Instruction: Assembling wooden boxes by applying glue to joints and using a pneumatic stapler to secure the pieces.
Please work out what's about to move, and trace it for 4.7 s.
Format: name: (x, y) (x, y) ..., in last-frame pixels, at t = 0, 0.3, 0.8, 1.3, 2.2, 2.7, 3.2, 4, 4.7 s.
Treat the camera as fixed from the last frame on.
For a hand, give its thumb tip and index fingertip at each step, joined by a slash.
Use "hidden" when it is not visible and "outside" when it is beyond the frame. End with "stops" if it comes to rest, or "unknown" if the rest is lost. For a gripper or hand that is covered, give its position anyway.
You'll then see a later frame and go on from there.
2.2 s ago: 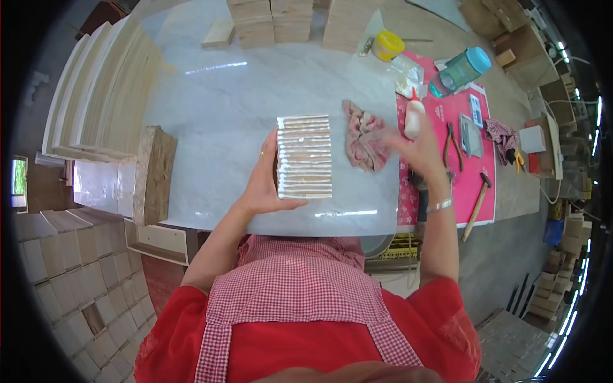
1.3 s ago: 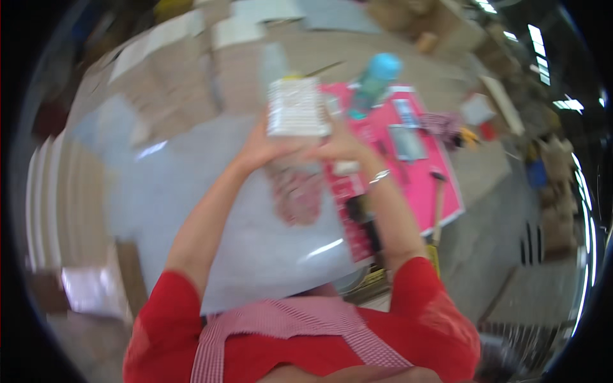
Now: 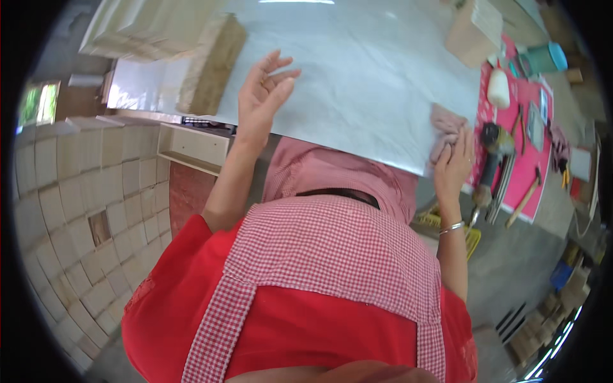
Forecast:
crumpled pink rag: (446, 131) (310, 93) (332, 36) (414, 63) (520, 109) stops
long pale wooden board: hidden hidden hidden hidden outside outside (246, 37) (266, 66) (312, 69)
small square wooden panel: hidden hidden hidden hidden (476, 53) (491, 84) (458, 100) (396, 104) (373, 94)
left hand: (286, 79)/(279, 51) (274, 90)/(262, 58) (281, 71)/(287, 60) (360, 61)/(397, 73) outside/(248, 5) outside (212, 15)/(217, 11) (340, 105)/(356, 58) (363, 113)/(382, 59)
right hand: (449, 145)/(459, 130) (293, 120)/(288, 90) (335, 54)/(333, 32) (416, 59)/(411, 50) (452, 44)/(490, 62) (464, 74)/(501, 88) (449, 96)/(460, 93) (385, 114)/(400, 92) (354, 111)/(385, 73)

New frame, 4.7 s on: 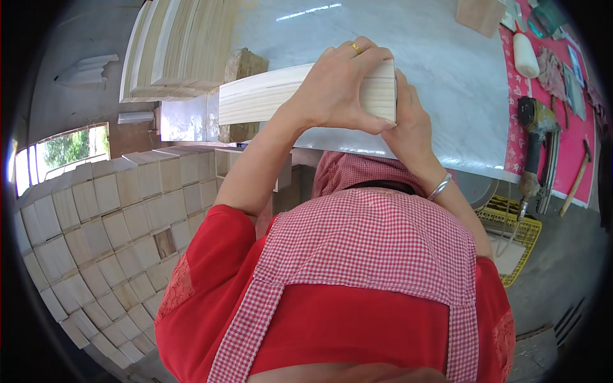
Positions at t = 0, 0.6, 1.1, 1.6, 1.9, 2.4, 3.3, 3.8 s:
right hand: (381, 114)/(400, 70) (383, 114)/(398, 70) (378, 118)/(402, 62) (394, 141)/(404, 98) (392, 127)/(396, 107) (404, 127)/(407, 104) (556, 97)/(559, 106) (541, 83)/(557, 71)

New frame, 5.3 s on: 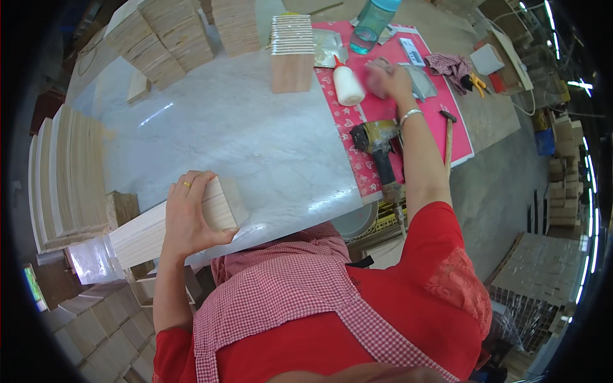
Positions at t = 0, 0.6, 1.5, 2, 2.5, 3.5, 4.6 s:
long pale wooden board: (170, 223) (168, 225) (166, 231) (165, 234) (172, 224) stops
dark-handled pliers: hidden (407, 94) (461, 113) (459, 128) stops
right hand: (375, 69)/(386, 70) (394, 108)/(418, 98) (452, 119)/(461, 119) (401, 108)/(404, 114) (251, 188)/(243, 158) (231, 181)/(222, 178) (226, 180)/(219, 184)

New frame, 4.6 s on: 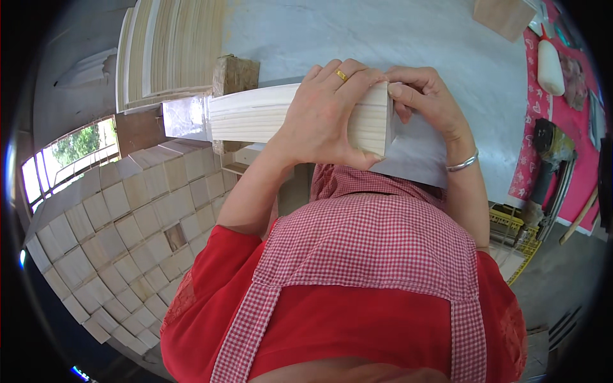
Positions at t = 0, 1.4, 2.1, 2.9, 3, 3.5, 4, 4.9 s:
long pale wooden board: (297, 115) (294, 114) (295, 102) (309, 95) (313, 90) (314, 94) (304, 99) (302, 103)
small square wooden panel: (391, 120) (393, 108) (402, 107) hidden hidden hidden hidden hidden
yellow and black pneumatic stapler: (550, 161) (550, 161) (550, 151) (525, 181) (511, 185) (487, 165) (490, 122) (453, 73)
left hand: (372, 145)/(382, 80) (376, 137)/(383, 72) (388, 129)/(391, 67) (396, 148)/(379, 80) (387, 129)/(361, 69) (394, 148)/(384, 82) (393, 145)/(370, 81) (397, 147)/(378, 85)
right hand: (388, 87)/(375, 86) (389, 136)/(388, 75) (541, 158)/(569, 151) (525, 206)/(543, 177) (518, 204)/(539, 173) (501, 197)/(507, 153) (503, 161)/(515, 113) (481, 107)/(502, 86)

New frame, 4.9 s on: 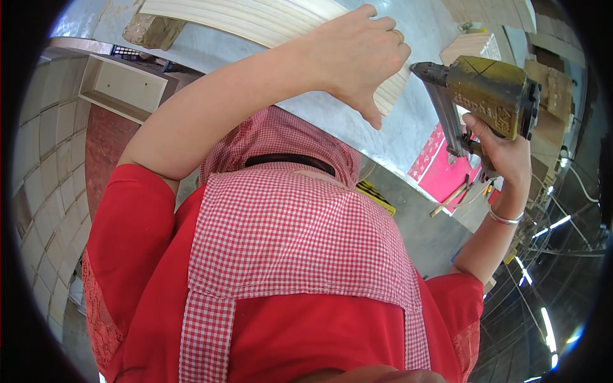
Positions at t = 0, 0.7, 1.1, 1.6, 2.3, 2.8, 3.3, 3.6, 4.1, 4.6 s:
long pale wooden board: (283, 23) (372, 16) (358, 55) (321, 54) (323, 46) (381, 66) (383, 67) (381, 67) stops
small square wooden panel: hidden hidden hidden (467, 73) (404, 127) (394, 103) (393, 103) (392, 103) (407, 112) (413, 114)
yellow and black pneumatic stapler: (481, 99) (454, 170) (449, 161) (448, 174) stops
left hand: (374, 110)/(383, 55) (407, 6)/outside (322, 12)/(324, 12) (290, 63)/(291, 64) (368, 120)/(399, 84) (395, 126)/(436, 91) (393, 126)/(431, 91) stops
right hand: (467, 117)/(473, 112) (442, 181)/(459, 176) (451, 145)/(470, 150) (449, 54)/(476, 87) (394, 126)/(404, 121) (375, 106)/(412, 94) (374, 106)/(410, 94) (373, 107)/(409, 93) (381, 128)/(426, 93) (391, 145)/(426, 121)

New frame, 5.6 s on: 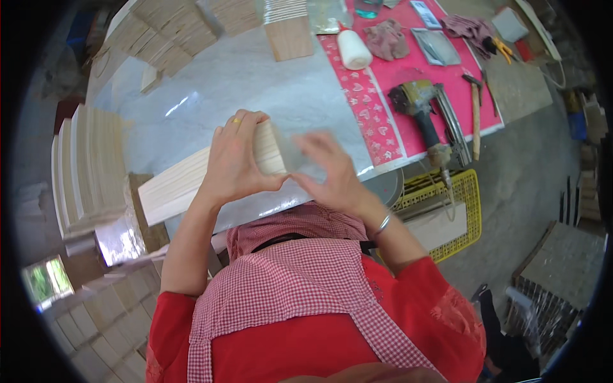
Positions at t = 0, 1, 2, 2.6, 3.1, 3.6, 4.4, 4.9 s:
yellow and black pneumatic stapler: (423, 113) (423, 113) (416, 101) (418, 90) (369, 123) (361, 119) (329, 71) (353, 63)
left hand: (274, 173)/(261, 121) (281, 169)/(264, 118) (290, 162)/(270, 113) (291, 159)/(259, 119) (288, 165)/(260, 127) unknown
right hand: (302, 162)/(302, 131) (344, 87)/(335, 78) (416, 118)/(427, 96) (421, 129)/(428, 113) (386, 157)/(371, 121) (382, 156)/(366, 123) (346, 103)/(339, 76) (362, 98)/(356, 71)

